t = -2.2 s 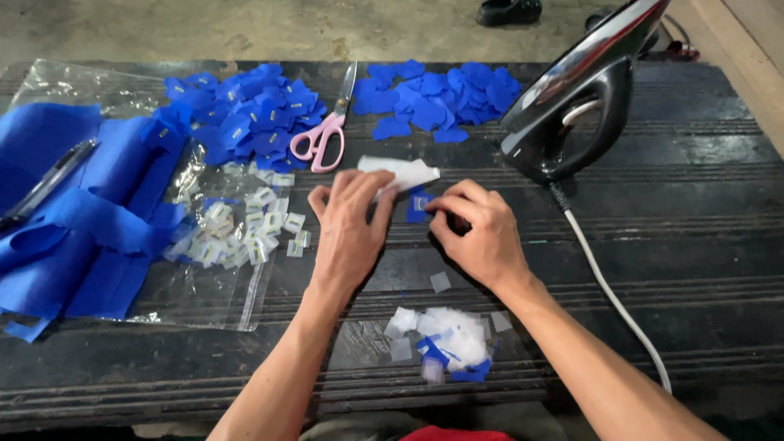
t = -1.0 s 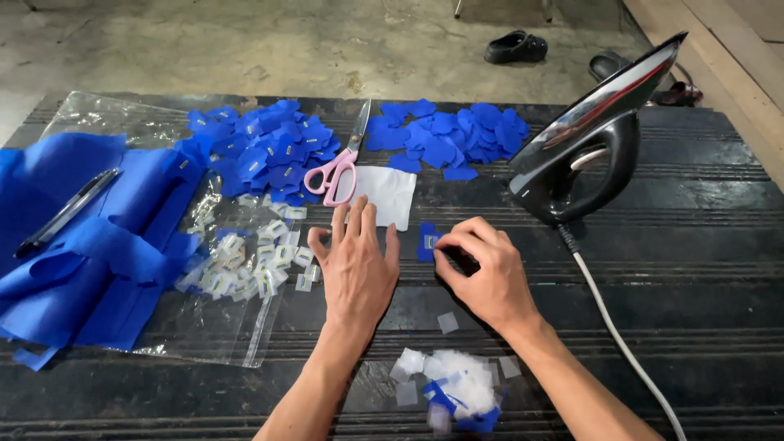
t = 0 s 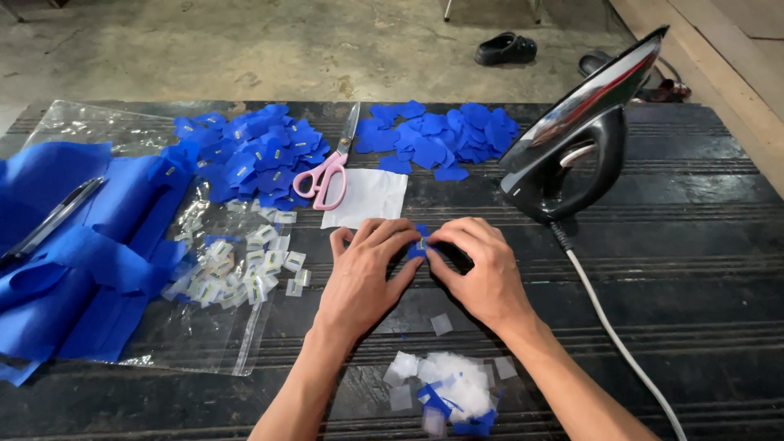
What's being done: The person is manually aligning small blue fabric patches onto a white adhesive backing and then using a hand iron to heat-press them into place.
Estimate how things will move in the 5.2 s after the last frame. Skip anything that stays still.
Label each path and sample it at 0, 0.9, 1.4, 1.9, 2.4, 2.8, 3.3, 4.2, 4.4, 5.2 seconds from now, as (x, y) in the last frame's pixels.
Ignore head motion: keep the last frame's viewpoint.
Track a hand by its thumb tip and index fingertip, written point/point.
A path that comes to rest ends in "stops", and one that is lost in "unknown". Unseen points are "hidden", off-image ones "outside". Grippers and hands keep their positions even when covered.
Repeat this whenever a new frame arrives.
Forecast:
clear backing film square: (421, 244) (422, 242) (426, 239) (426, 240) (426, 238) (424, 238) (424, 238) (424, 244) (425, 247) (434, 270)
left hand: (416, 260)/(419, 240) (410, 260)/(417, 218) (405, 245)/(399, 206) (414, 253)/(412, 216) (413, 252)/(407, 216) (411, 252)/(406, 215) (412, 250)/(406, 215) (414, 250)/(423, 239) (415, 242)/(423, 244) (406, 232)/(411, 237)
right hand: (427, 249)/(428, 245) (423, 256)/(426, 237) (426, 251)/(429, 236) (422, 252)/(429, 236) (425, 249)/(430, 242) (426, 247)/(426, 243) (426, 247)/(426, 243) (430, 244)/(428, 235) (428, 248)/(427, 240) (432, 276)/(439, 268)

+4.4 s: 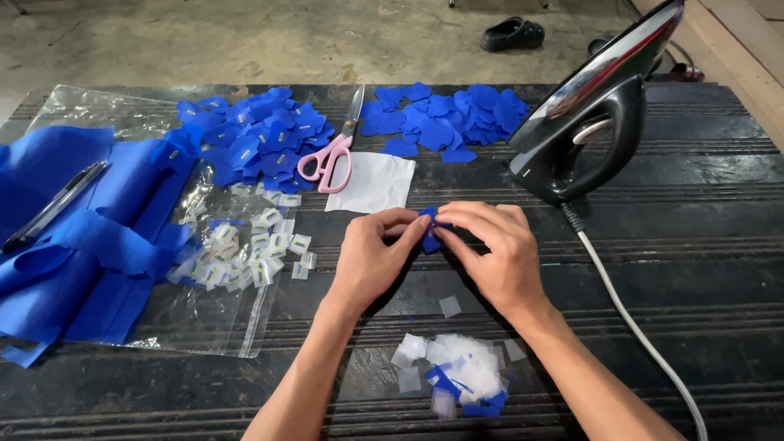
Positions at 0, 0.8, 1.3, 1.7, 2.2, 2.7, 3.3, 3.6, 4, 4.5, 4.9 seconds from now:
clear backing film square: (434, 227) (442, 250) (437, 292) (432, 329) stops
left hand: (423, 220)/(431, 224) (414, 211)/(418, 217) (415, 219)/(417, 215) (415, 219)/(416, 214) (421, 228)/(419, 212) (425, 234)/(413, 202) (423, 234)/(407, 198) (414, 228)/(396, 192) (407, 220)/(391, 193) (404, 220)/(396, 205) (272, 124)/(277, 124)
right hand: (437, 227)/(435, 218) (441, 256)/(447, 248) (443, 312)/(435, 311) (435, 323)/(431, 320) (447, 229)/(446, 196) (429, 221)/(428, 196) (431, 222)/(429, 200) (429, 226)/(430, 199) (434, 222)/(432, 197) (435, 220)/(431, 197) (438, 213)/(427, 201)

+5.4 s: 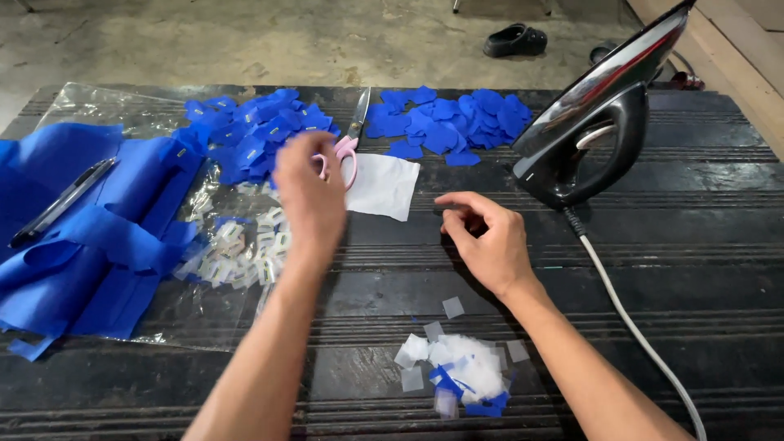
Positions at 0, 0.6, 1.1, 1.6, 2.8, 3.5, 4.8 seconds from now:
blue fabric patch: (404, 151) (404, 151) (404, 151) (422, 164) (430, 226) (430, 228) (422, 228)
left hand: (326, 150)/(333, 139) (408, 210)/(406, 213) (404, 208)/(403, 212) (403, 212)/(404, 211) (421, 221)/(422, 212) (423, 228)/(422, 220) (320, 272)/(305, 269)
right hand: (447, 217)/(435, 206) (442, 192)/(442, 161) (434, 197)/(426, 178) (429, 200)/(424, 177) (436, 234)/(438, 221) (443, 232)/(439, 217) (444, 230)/(438, 224)

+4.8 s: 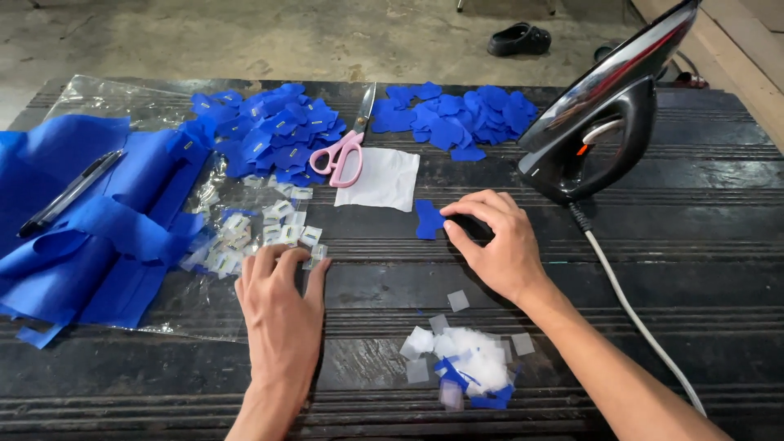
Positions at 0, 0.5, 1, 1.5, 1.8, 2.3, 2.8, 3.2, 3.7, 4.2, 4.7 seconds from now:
small transfer label: (320, 251) (320, 251) (320, 251) (320, 251) (317, 237) (320, 238) (406, 212) (451, 217) (460, 211) stops
left hand: (326, 263)/(311, 259) (318, 263)/(314, 258) (320, 218)/(316, 198) (329, 263)/(320, 202) (327, 248)/(315, 210) (327, 247)/(330, 231) (413, 226)/(417, 186) (450, 227)/(461, 188) (397, 213)/(399, 175) (323, 205)/(323, 166) (454, 217)/(462, 201)
right hand: (450, 222)/(444, 216) (451, 224)/(444, 218) (448, 225)/(445, 218) (448, 224)/(444, 219) (449, 224)/(445, 218) (449, 224)/(445, 217) (449, 217)/(446, 209) (444, 220)/(449, 214) (459, 204)/(458, 199) (468, 201)/(452, 195) (464, 205)/(460, 193)

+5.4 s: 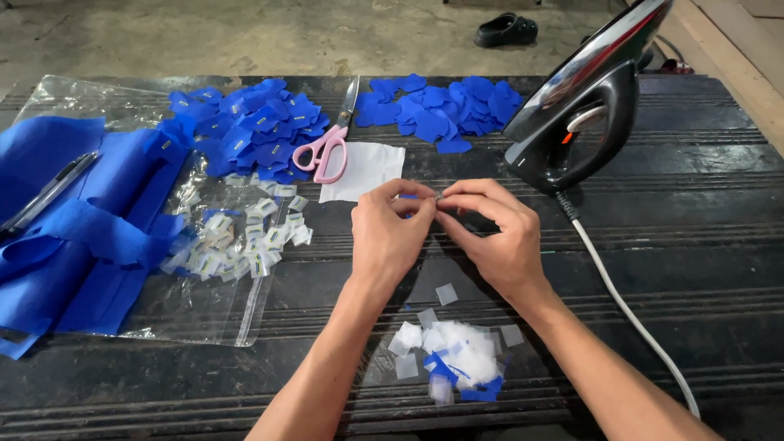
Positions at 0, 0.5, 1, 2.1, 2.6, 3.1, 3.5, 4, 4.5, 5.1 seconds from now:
small transfer label: (437, 200) (431, 202) (421, 215) stops
left hand: (429, 206)/(434, 198) (410, 223)/(404, 201) (419, 232)/(413, 206) (418, 230)/(415, 202) (417, 230)/(415, 201) (417, 230)/(416, 201) (416, 230)/(415, 202) (417, 229)/(416, 202) (418, 230)/(416, 202) (383, 215)/(377, 178)
right hand: (436, 209)/(437, 203) (435, 211)/(433, 202) (425, 221)/(422, 209) (425, 221)/(423, 201) (427, 220)/(426, 202) (426, 220)/(425, 202) (424, 221)/(424, 203) (425, 221)/(424, 202) (426, 222)/(425, 198) (430, 221)/(432, 200)

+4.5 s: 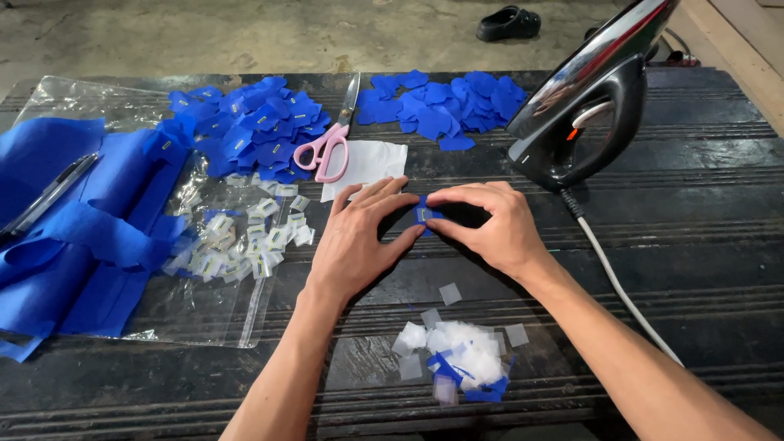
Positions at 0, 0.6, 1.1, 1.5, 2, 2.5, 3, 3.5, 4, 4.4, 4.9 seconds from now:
white pressing cloth: (366, 169) (366, 169) (372, 175) (393, 175) (424, 199) (426, 208) stops
black and chrome clothes iron: (588, 98) (588, 98) (588, 98) (588, 98) (588, 98) (588, 98) (588, 98) (588, 98) (589, 97) (567, 77) (530, 176)
left hand: (420, 229)/(419, 201) (386, 214)/(379, 178) (373, 207)/(371, 188) (394, 207)/(398, 201) (392, 205)/(384, 195) (396, 209)/(386, 199) (397, 207)/(391, 191) (422, 233)/(407, 197) stops
right hand: (429, 221)/(428, 197) (433, 220)/(435, 200) (435, 216)/(434, 196) (450, 192)/(433, 171) (464, 181)/(447, 184) (462, 184)/(458, 185) (451, 212)/(458, 198) (451, 204)/(458, 194) (604, 123)/(643, 125) (592, 91)/(609, 93) (511, 137)/(541, 134)

